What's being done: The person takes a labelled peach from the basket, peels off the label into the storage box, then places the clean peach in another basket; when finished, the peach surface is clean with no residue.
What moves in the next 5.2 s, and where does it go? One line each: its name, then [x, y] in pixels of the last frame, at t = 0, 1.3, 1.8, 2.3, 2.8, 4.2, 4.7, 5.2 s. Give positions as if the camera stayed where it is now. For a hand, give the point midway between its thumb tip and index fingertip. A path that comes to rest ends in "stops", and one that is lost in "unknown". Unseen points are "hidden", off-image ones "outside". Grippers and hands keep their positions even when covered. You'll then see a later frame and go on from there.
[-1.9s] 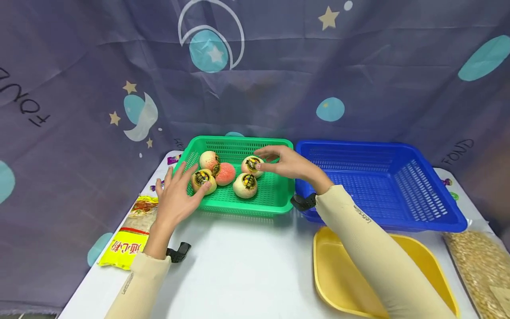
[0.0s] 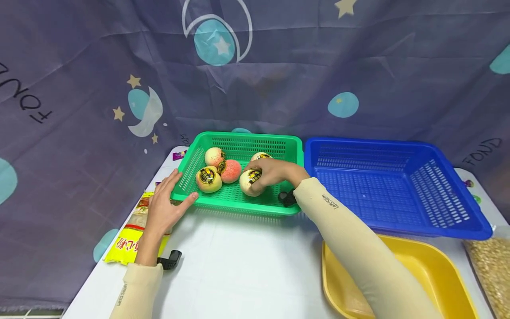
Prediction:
pale yellow peach: [252, 183] [291, 242] [281, 255] [285, 256] [281, 255] [284, 251] stops
round black and yellow label: [254, 176] [295, 240] [285, 253] [289, 254] [282, 252] [310, 246] [350, 263] [344, 261]
left hand: [194, 184] [260, 236] [266, 250] [277, 252] [286, 256] [292, 252] stops
right hand: [253, 184] [290, 245] [286, 256] [290, 257] [293, 256] [324, 244] [361, 255] [358, 262]

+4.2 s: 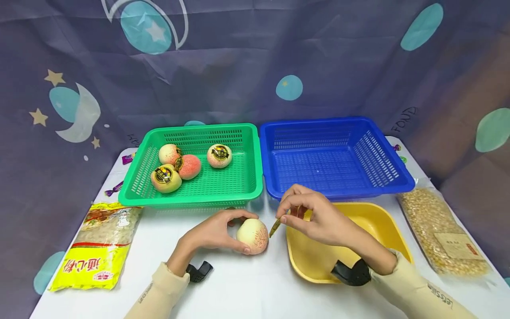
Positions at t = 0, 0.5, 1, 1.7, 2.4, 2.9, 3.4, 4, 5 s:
pale yellow peach: [253, 237] [252, 237] [252, 235] [251, 236] [253, 212] [282, 160] [314, 132] [340, 144] [345, 172]
round black and yellow label: [275, 228] [311, 235] [306, 235] stops
left hand: [261, 236] [260, 237] [260, 236] [259, 236] [260, 210] [290, 156] [323, 128] [350, 140] [358, 170]
right hand: [288, 223] [320, 226] [319, 232] [337, 224] [394, 164] [394, 167] [393, 168] [390, 167] [389, 167]

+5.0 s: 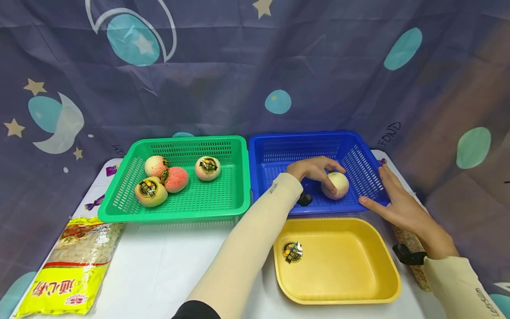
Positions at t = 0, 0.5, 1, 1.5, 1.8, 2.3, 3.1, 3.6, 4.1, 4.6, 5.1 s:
left hand: [349, 183] [343, 181] [337, 161] [241, 161] [172, 174] [130, 192] [131, 194] stops
right hand: [378, 182] [379, 182] [381, 183] [383, 184] [384, 183] [383, 167] [288, 159] [233, 151] [195, 155] [178, 169] [173, 174]

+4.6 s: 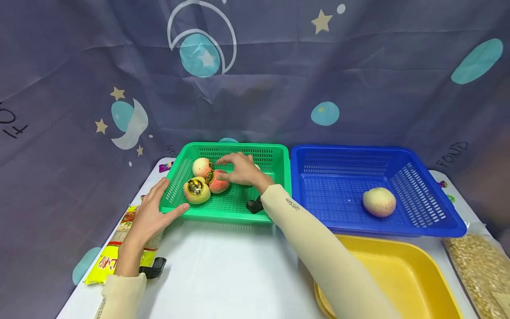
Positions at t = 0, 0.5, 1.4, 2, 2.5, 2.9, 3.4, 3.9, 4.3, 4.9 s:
reddish pink peach: [218, 182] [217, 181] [219, 184] [234, 174] [259, 206] [270, 250] [270, 268] [270, 264] [271, 263] [275, 260]
round black and yellow label: [210, 177] [209, 178] [212, 183] [227, 172] [254, 201] [264, 247] [264, 268] [265, 263] [268, 262] [277, 261]
left hand: [183, 192] [182, 191] [183, 191] [183, 190] [185, 191] [223, 220] [251, 250] [264, 254] [275, 263] [281, 261]
right hand: [223, 171] [218, 175] [218, 184] [234, 175] [260, 202] [271, 246] [271, 268] [273, 261] [276, 262] [285, 256]

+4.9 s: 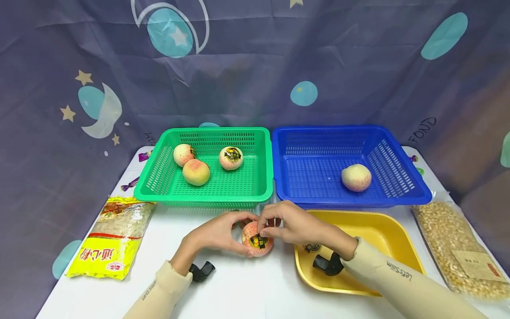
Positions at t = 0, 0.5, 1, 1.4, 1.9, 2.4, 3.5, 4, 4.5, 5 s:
reddish pink peach: [257, 239] [256, 237] [256, 236] [256, 236] [256, 236] [255, 238] [318, 152] [346, 136] [347, 140] [338, 153]
round black and yellow label: [259, 240] [299, 226] [340, 243] stops
left hand: [264, 240] [263, 237] [262, 237] [262, 238] [262, 238] [261, 239] [322, 149] [351, 134] [354, 139] [348, 150]
right hand: [267, 235] [308, 220] [346, 232] [349, 239] [353, 239] [378, 222] [407, 177] stops

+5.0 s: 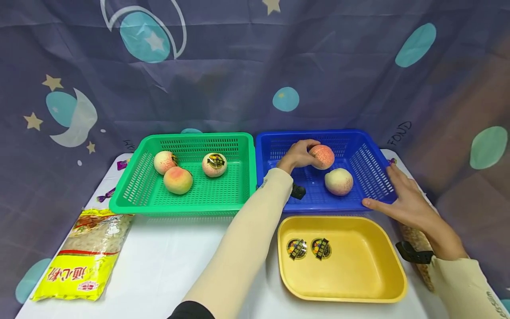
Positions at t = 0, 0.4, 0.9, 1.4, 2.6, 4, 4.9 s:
reddish pink peach: [321, 157] [320, 164] [320, 165] [282, 183] stops
left hand: [330, 154] [330, 160] [332, 158] [337, 150] [194, 179] [141, 189] [140, 189]
right hand: [386, 181] [385, 181] [386, 182] [387, 181] [388, 183] [388, 170] [280, 157]

